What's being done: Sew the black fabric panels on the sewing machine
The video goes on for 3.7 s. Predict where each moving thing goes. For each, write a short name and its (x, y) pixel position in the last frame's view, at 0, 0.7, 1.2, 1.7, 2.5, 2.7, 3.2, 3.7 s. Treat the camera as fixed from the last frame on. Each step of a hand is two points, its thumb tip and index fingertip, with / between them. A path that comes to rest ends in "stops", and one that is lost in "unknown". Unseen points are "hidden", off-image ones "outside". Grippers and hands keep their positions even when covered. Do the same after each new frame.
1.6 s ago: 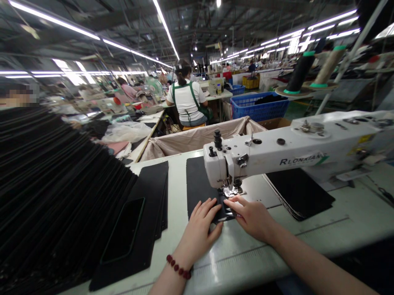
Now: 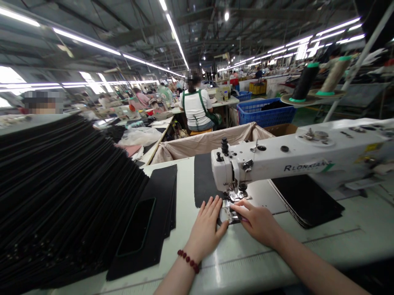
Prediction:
black fabric panel: (205, 179) (206, 179) (202, 259) (224, 257) (233, 251) (233, 252) (229, 246) outside
metal thread snips: (237, 219) (237, 218) (239, 218) outside (308, 279) (304, 271) (299, 271) (327, 240)
left hand: (227, 222)/(225, 201) (227, 221)/(221, 198) outside/(229, 266) outside/(235, 287) (290, 273)/(297, 274) (291, 276)/(298, 279) (216, 292)/(221, 258) outside/(170, 293)
right hand: (244, 219)/(232, 207) (245, 219)/(233, 208) (244, 221)/(233, 210) outside/(279, 277) (316, 289)/(319, 294) (310, 278)/(313, 285) (304, 273)/(286, 256) (328, 258)/(317, 258)

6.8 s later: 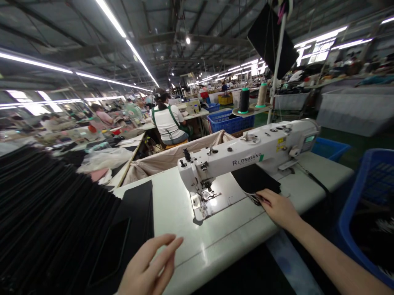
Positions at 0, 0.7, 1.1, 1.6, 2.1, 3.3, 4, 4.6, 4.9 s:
black fabric panel: (255, 180) (190, 259) (195, 255) (197, 247) (197, 246) (194, 229) (186, 205) (180, 194) (178, 189)
metal thread snips: (257, 199) (206, 218) (211, 215) stops
right hand: (265, 203)/(256, 199) (210, 221)/(201, 212) (217, 216)/(209, 205) stops

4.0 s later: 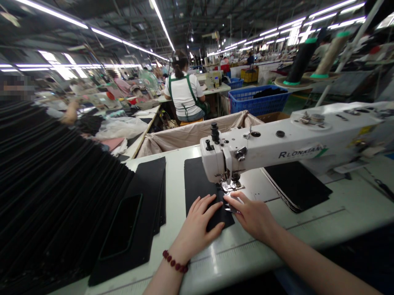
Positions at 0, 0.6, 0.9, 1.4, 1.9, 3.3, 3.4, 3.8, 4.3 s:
black fabric panel: (205, 193) (198, 179) (196, 172) (196, 171) (197, 171) (214, 267) (214, 267) (215, 270) (219, 259)
metal thread snips: (231, 208) (231, 209) (231, 209) (232, 209) (233, 209) (303, 261) (298, 262) (289, 256) (298, 253)
left hand: (221, 224)/(223, 204) (219, 219)/(221, 200) (220, 216)/(219, 194) (220, 216)/(217, 192) (219, 215)/(214, 191) (275, 256)/(279, 256) (273, 258)/(278, 258) (278, 264)/(284, 263) outside/(214, 280)
right hand: (238, 210)/(226, 197) (238, 211)/(226, 197) (238, 211)/(226, 197) (239, 211)/(227, 197) (238, 211)/(228, 197) (306, 270)/(304, 269) (302, 269)/(303, 271) (293, 260)/(295, 266) (292, 260)/(287, 243)

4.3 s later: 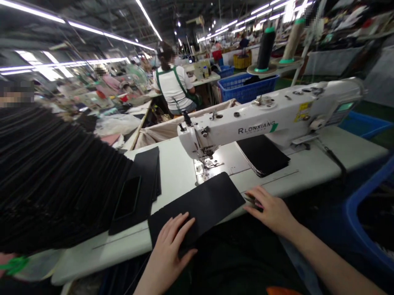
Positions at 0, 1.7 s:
metal thread snips: (252, 201) (234, 192)
right hand: (248, 205)/(247, 196) (226, 194)/(219, 192)

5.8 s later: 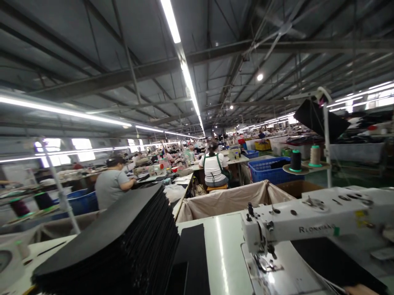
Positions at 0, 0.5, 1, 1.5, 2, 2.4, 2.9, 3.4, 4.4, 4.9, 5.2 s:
metal thread snips: hidden hidden (284, 293) (274, 288) (278, 292) outside stops

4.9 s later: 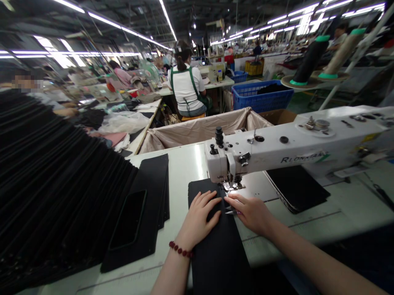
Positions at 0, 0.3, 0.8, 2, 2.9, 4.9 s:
black fabric panel: (217, 238) (215, 228) (211, 210) (198, 170) (197, 168) (225, 235)
metal thread snips: (231, 211) (232, 211) (232, 211) (234, 209) (234, 209) (287, 256)
left hand: (218, 212)/(223, 199) (217, 212)/(223, 199) (216, 210)/(222, 200) (216, 207)/(219, 192) (218, 206)/(218, 189) outside/(238, 290)
right hand: (240, 210)/(226, 199) (240, 210)/(226, 199) (240, 210)/(226, 199) (240, 210)/(226, 198) (240, 210)/(227, 199) (298, 266)/(273, 239)

